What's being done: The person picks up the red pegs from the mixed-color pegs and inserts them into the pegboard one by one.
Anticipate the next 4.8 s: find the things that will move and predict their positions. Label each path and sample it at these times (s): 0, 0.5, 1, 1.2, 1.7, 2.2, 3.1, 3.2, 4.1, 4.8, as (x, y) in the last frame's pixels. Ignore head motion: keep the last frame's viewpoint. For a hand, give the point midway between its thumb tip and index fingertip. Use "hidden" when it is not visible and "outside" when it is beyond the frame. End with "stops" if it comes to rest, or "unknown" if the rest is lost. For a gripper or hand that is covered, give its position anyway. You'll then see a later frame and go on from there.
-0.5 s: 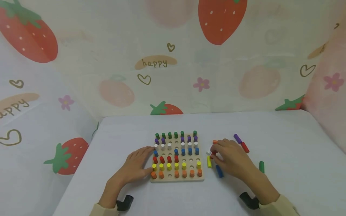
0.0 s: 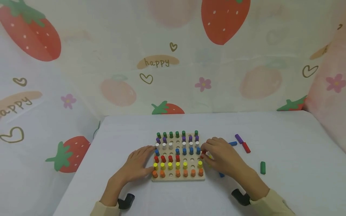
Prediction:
red wooden peg: (204, 152) (191, 153) (184, 156) stops
right hand: (198, 152) (185, 153) (179, 155) (179, 155) (184, 155) (197, 150) (216, 146) (216, 146) (219, 149) (221, 149)

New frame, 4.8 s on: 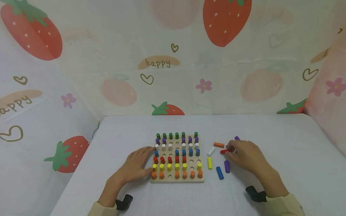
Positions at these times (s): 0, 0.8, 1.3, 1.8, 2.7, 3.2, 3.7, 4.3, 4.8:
red wooden peg: (224, 152) (226, 153) (221, 154) (213, 155) (197, 156) (191, 156) (192, 159) stops
right hand: (220, 150) (220, 150) (214, 151) (207, 153) (191, 156) (185, 156) (187, 157) (188, 156) (198, 154)

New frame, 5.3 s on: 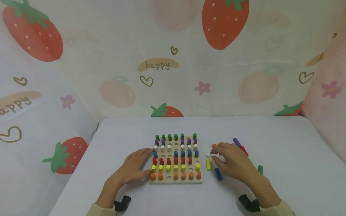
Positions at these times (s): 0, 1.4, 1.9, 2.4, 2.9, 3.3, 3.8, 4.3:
red wooden peg: (244, 151) (244, 151) (243, 151) (244, 151) (239, 151) (220, 153) (206, 156) (198, 158)
right hand: (207, 154) (234, 148) (239, 152) (240, 150) (231, 148) (213, 150) (200, 153) (194, 156)

